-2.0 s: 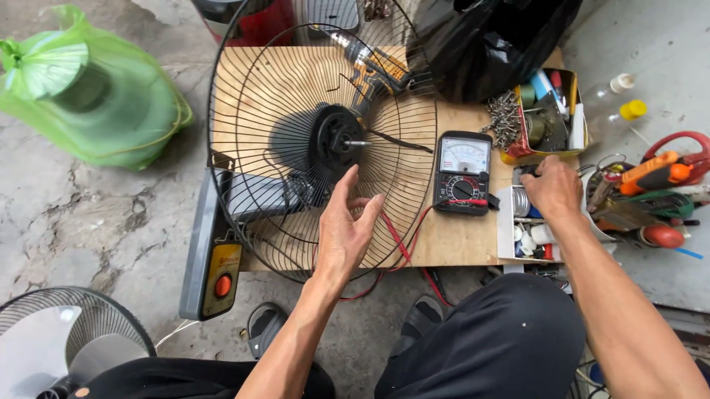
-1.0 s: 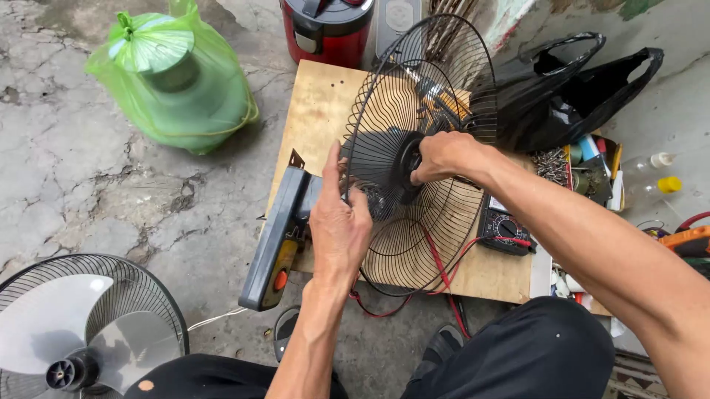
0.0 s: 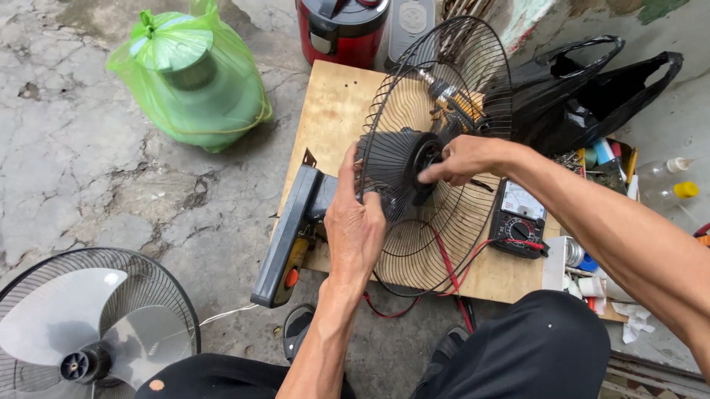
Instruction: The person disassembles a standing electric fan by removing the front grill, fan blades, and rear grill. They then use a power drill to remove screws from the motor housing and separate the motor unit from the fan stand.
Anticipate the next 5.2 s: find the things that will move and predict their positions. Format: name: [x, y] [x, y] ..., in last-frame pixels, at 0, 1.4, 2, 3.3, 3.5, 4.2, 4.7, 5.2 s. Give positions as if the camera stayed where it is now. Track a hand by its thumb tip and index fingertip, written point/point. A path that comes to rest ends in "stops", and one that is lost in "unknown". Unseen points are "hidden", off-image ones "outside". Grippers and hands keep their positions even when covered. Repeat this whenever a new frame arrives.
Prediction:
black wire rear fan grill: [433, 157] [428, 157] [409, 158] [410, 160] [412, 159] [401, 145] stops
fan motor with stand: [357, 194] [371, 186] [377, 191] [390, 203] stops
black plastic lock nut ring: [430, 163] [431, 167] [421, 170] [414, 174] [418, 171] [406, 156] stops
left hand: [365, 198]/[356, 141] [433, 171]/[446, 145] [425, 174]/[442, 150] [426, 181]/[432, 155] [426, 180]/[433, 153] [420, 183]/[429, 153] [429, 183]/[424, 151] [430, 184]/[428, 151]
right hand: [423, 178]/[441, 173] [464, 183]/[469, 160] [428, 182]/[445, 158] [431, 178]/[444, 151] [434, 178]/[449, 147] [484, 274]/[492, 254] [623, 332]/[617, 319] outside

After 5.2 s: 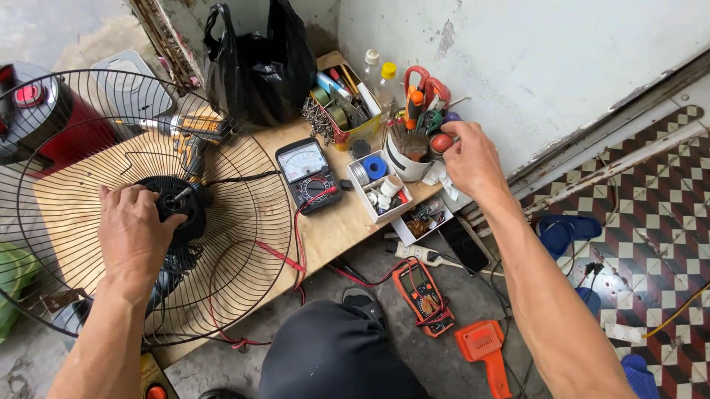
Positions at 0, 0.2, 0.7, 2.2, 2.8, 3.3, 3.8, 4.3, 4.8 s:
black wire rear fan grill: [144, 205] [146, 206] [141, 208] [144, 208] [138, 207] [103, 234] [44, 266] [45, 305] [125, 342]
fan motor with stand: [175, 255] [174, 256] [175, 251] [152, 246] [126, 265] [115, 302] [111, 322] [110, 356] outside
left hand: [186, 219]/[156, 197] [187, 220]/[156, 197] [186, 220]/[152, 198] [165, 202]/[140, 180] outside outside outside outside outside
right hand: [452, 148]/[442, 129] [440, 153]/[441, 136] [431, 146]/[439, 129] [293, 123]/[289, 120] [237, 192]/[254, 182] [275, 236]/[278, 236] [259, 204]/[252, 194] [273, 232]/[263, 220] [319, 281]/[318, 272]

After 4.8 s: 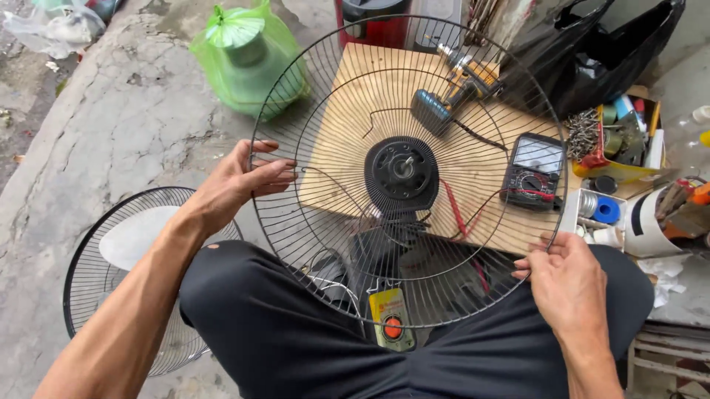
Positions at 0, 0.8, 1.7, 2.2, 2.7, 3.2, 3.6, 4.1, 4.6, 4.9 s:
black wire rear fan grill: [406, 172] [418, 186] [422, 183] [421, 184] [417, 184] [420, 183] stops
fan motor with stand: [394, 227] [407, 238] [409, 234] [410, 239] [406, 241] [408, 238] [408, 240] [407, 236] [405, 242] [410, 239]
black plastic lock nut ring: [403, 167] [403, 167] [437, 159] [437, 155] stops
left hand: [281, 163]/[277, 148] [314, 175]/[306, 161] [405, 173]/[416, 166] [401, 191]/[415, 170] [409, 194]/[424, 163] [411, 190]/[425, 164] [414, 185]/[424, 166] [413, 184]/[430, 164] [412, 188]/[425, 166] [425, 200]/[414, 163]
right hand: [536, 250]/[534, 244] [535, 264]/[538, 249] [409, 187]/[439, 175] [403, 185]/[436, 173] [411, 183]/[430, 176] [420, 180]/[430, 171] [419, 184]/[430, 173] [415, 186]/[431, 173] [419, 183]/[429, 169] [418, 193]/[418, 163]

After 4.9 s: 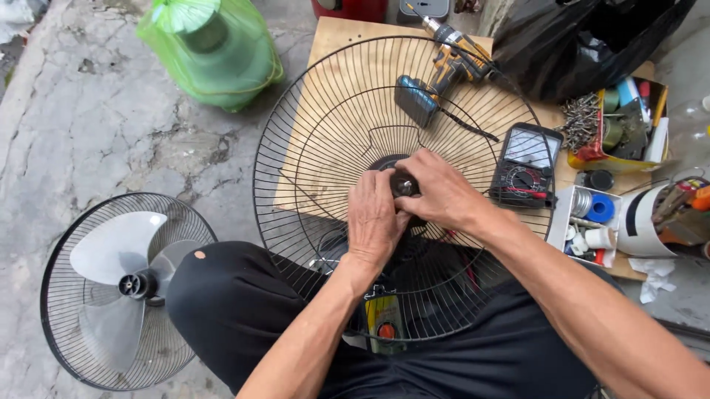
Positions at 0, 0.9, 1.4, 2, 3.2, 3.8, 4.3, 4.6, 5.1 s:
left hand: [406, 211]/[392, 174] [389, 186]/[409, 174] [399, 234]/[407, 217] [342, 191]/[338, 162] [377, 196]/[393, 181] [366, 203]/[375, 215] [379, 185]/[398, 175] [370, 186]/[387, 187] [376, 202]/[395, 176]
right hand: [398, 206]/[397, 172] [384, 202]/[401, 174] [412, 206]/[377, 164] [396, 199]/[379, 194] [445, 178]/[438, 163] [447, 176]/[440, 160] [449, 176]/[443, 159] [449, 175]/[444, 158] [418, 205]/[422, 162]

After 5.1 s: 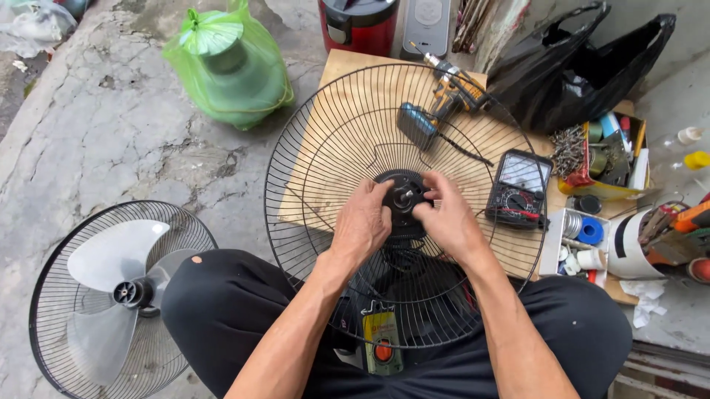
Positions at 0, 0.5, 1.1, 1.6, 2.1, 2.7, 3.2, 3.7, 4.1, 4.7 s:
black wire rear fan grill: [404, 202] [404, 202] [404, 202] [408, 192] [330, 105] [118, 156] [117, 295] [120, 306] stops
fan motor with stand: [396, 255] [396, 255] [396, 255] [396, 255] [396, 255] [396, 255] [396, 255] [396, 255] [396, 255] [391, 240]
black plastic lock nut ring: [405, 198] [401, 200] [560, 203] [565, 228] [403, 232] [97, 238] [122, 367] [146, 357] stops
left hand: [378, 211]/[396, 188] [384, 209]/[397, 183] [288, 175]/[271, 145] [282, 190]/[298, 173] [140, 193]/[165, 159] [36, 316]/[43, 284] [148, 383]/[131, 382] outside [346, 195]/[336, 182] [375, 236]/[370, 230]
right hand: [418, 215]/[422, 176] [397, 217]/[404, 175] [548, 167]/[542, 179] [555, 189]/[535, 210] unknown

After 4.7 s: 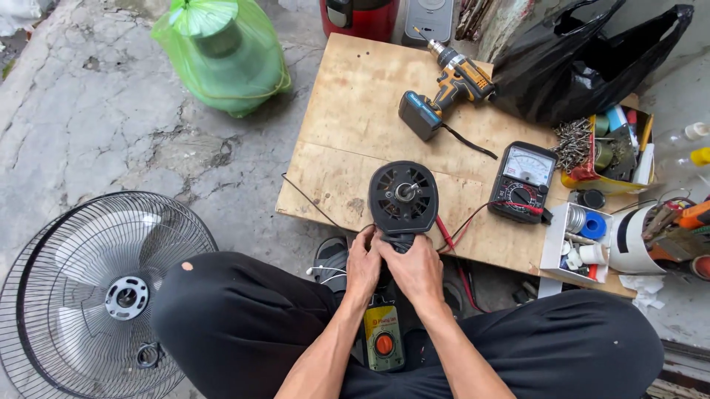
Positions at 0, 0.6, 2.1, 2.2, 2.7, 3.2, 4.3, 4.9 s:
fan motor with stand: [397, 238] [378, 242] [300, 164] [295, 159] [321, 165] [338, 145] [349, 133] [336, 153]
left hand: [380, 234]/[374, 227] [333, 183]/[334, 184] [326, 201]/[249, 145] [326, 202]/[266, 145] [334, 242]/[289, 193] [346, 210]/[336, 170] [394, 140]/[364, 88] [341, 155]/[313, 121]
right hand: [375, 246]/[404, 243] [389, 242]/[401, 227] [323, 155]/[317, 154] [313, 150]/[302, 157] [309, 157]/[290, 161] [329, 147]/[331, 146] [457, 91]/[459, 108] [445, 86]/[453, 96]

